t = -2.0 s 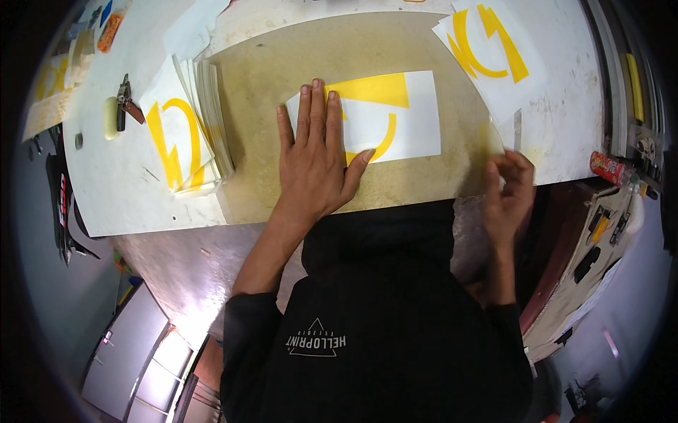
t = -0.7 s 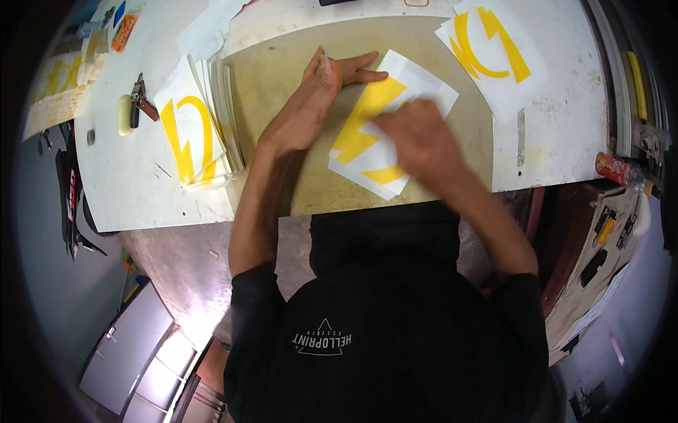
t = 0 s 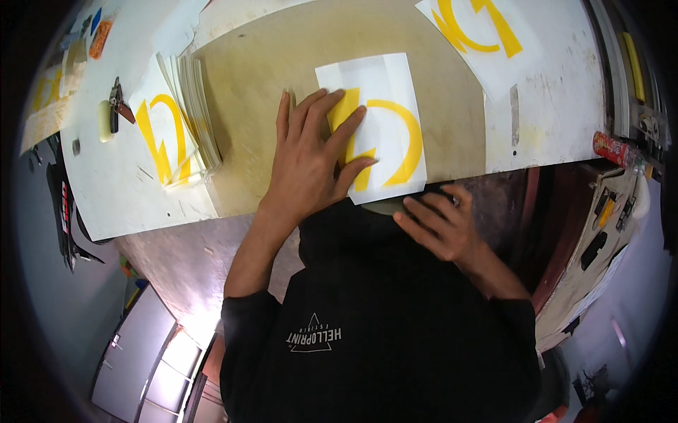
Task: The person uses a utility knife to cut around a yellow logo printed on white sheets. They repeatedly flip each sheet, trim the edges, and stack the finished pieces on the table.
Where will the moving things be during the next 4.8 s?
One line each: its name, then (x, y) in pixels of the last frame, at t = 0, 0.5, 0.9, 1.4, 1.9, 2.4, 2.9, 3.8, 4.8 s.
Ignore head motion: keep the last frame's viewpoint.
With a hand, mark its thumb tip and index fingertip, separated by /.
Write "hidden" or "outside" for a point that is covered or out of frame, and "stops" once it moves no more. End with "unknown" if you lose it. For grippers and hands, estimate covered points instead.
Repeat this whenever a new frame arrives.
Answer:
white paper bag with yellow logo: (373, 129) (371, 111) (371, 113) (372, 111) (364, 102) (129, 107) (160, 124) (166, 128) (166, 128)
white paper bag with yellow logo: (482, 30) (482, 30) (482, 30) (482, 30) (482, 30) (462, 12) (461, 49) (331, 154) (364, 117)
translucent yellowish plastic creasing tool: (386, 206) (378, 173) (365, 173) (450, 146) (500, 129) stops
left hand: (365, 158)/(366, 117) (361, 154)/(373, 117) (353, 148)/(370, 116) (363, 171)/(370, 116) (385, 168)/(396, 148) (156, 174)/(161, 155) (177, 173)/(178, 158) (286, 151)/(299, 129) (291, 129)/(309, 124)
right hand: (409, 224)/(396, 214) (423, 177)/(393, 157) (401, 176)/(368, 159) (470, 162)/(466, 138) (505, 141)/(522, 123) (479, 62)/(483, 43) (506, 111)/(509, 88) (430, 183)/(426, 156) (430, 148)/(430, 127)

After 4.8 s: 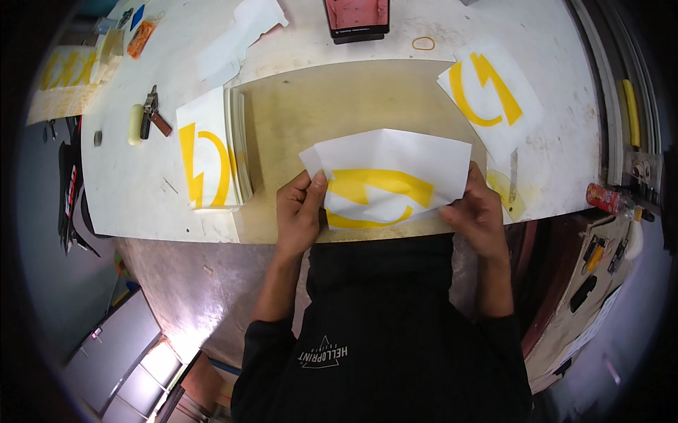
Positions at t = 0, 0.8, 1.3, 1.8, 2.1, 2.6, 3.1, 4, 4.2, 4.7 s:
white paper bag with yellow logo: (390, 178) (392, 158) (393, 159) (393, 160) (394, 161) (392, 169) (391, 221) (404, 229) (391, 226) (402, 202)
translucent yellowish plastic creasing tool: (505, 192) (502, 191) (455, 215) (455, 205) (449, 200) (462, 211) (514, 185) stops
left hand: (320, 174)/(335, 171) (379, 199)/(380, 158) unknown
right hand: (438, 204)/(440, 186) (510, 206)/(524, 201) (459, 228)/(463, 213) (453, 210)/(469, 194) (434, 220)/(452, 193) (475, 241)/(482, 229) (434, 243)/(433, 227) (469, 229)/(464, 210) (446, 208)/(426, 189) (476, 180)/(435, 157)

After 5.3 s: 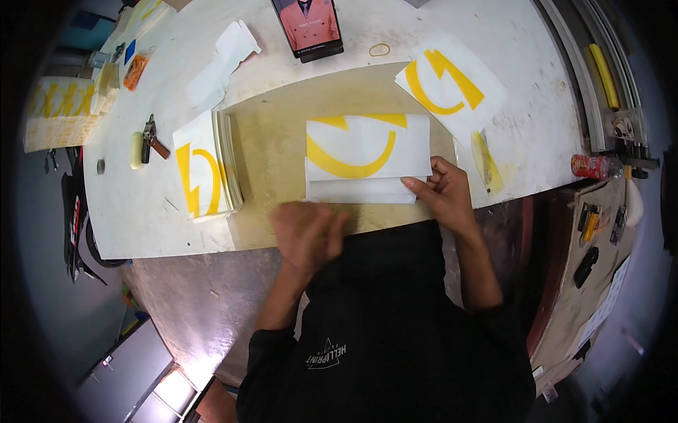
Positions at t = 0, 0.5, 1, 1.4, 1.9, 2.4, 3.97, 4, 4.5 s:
white paper bag with yellow logo: (368, 159) (366, 166) (367, 174) (369, 180) (368, 178) (364, 167) stops
left hand: (347, 211)/(327, 190) (363, 212)/(364, 193) (330, 237)/(324, 217) (341, 240)/(335, 215) (328, 232)/(318, 219) (337, 217)/(326, 199) unknown
right hand: (407, 180)/(409, 170) (390, 213)/(391, 195) (392, 229)/(395, 212) (381, 238)/(378, 215) (397, 236)/(402, 216) (462, 116)/(415, 103) (325, 197)/(324, 157) stops

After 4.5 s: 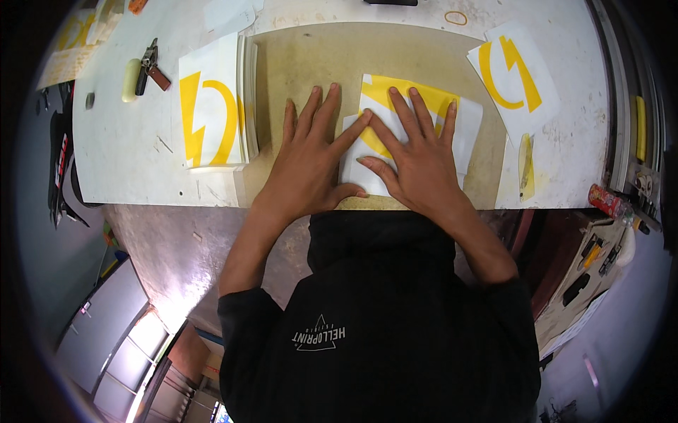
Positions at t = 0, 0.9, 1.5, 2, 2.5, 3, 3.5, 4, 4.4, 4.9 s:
white paper bag with yellow logo: (409, 135) (408, 135) (415, 136) (411, 139) (407, 135) (408, 131) (404, 116) (404, 114) (404, 115) (398, 136)
left hand: (358, 189)/(371, 114) (360, 186)/(369, 130) (349, 178)/(368, 74) (345, 185)/(355, 73) (346, 184)/(356, 71) (360, 171)/(330, 77) (378, 162)/(365, 112) (379, 162)/(367, 116) (374, 161)/(366, 118) (373, 166)/(390, 144)
right hand: (364, 159)/(371, 114) (382, 135)/(380, 99) (379, 123)/(376, 80) (424, 165)/(452, 120) (402, 219)/(418, 183) (429, 204)/(451, 168) (432, 177)/(460, 142) (432, 171)/(462, 142) (454, 175)/(471, 151) (427, 172)/(414, 145)

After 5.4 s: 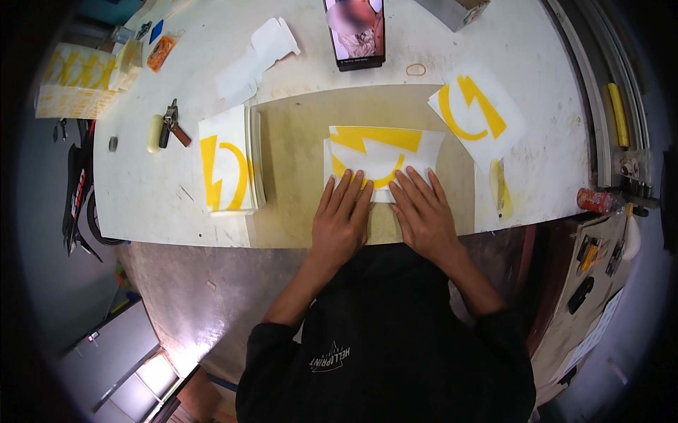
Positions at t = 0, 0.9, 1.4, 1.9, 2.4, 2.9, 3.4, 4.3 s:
left hand: (365, 205)/(371, 183) (365, 213)/(364, 195) (365, 212)/(364, 195) (363, 213)/(364, 195) (341, 214)/(346, 193) (344, 218)/(344, 196) (387, 217)/(384, 189) (382, 196)/(357, 142)
right hand: (397, 208)/(393, 186) (397, 220)/(400, 196) (397, 220)/(399, 196) (397, 218)/(400, 195) (362, 218)/(359, 194) (421, 217)/(426, 195) (385, 162)/(382, 137) (404, 181)/(415, 145)

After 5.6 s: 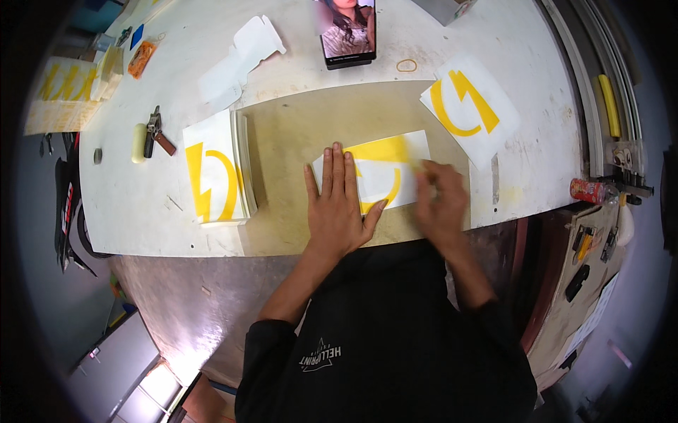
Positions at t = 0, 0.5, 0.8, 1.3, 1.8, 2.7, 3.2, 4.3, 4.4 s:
white paper bag with yellow logo: (373, 174) (376, 173) (380, 176) (382, 176) (381, 192) (373, 171) (218, 139) (223, 149) (223, 149)
white paper bag with yellow logo: (469, 108) (469, 108) (469, 108) (469, 108) (469, 108) (466, 106) (467, 108) (386, 188) (378, 184)
translucent yellowish plastic creasing tool: (418, 166) (412, 198) (428, 197) (407, 228) (387, 254) (454, 195) (454, 195) hidden hidden
left hand: (382, 201)/(344, 156) (381, 200)/(344, 156) (383, 211)/(350, 175) (365, 154)/(374, 136) (377, 214)/(376, 182) (383, 223)/(385, 210) (213, 201)/(217, 189) (329, 187)/(341, 183) (325, 182)/(336, 175)
right hand: (418, 178)/(422, 166) (413, 206)/(416, 202) (437, 190)/(439, 183) (396, 212)/(384, 202) (412, 263)/(402, 255) (470, 188)/(482, 166) (485, 142)/(486, 134) (441, 199)/(442, 199) (434, 205)/(433, 198)

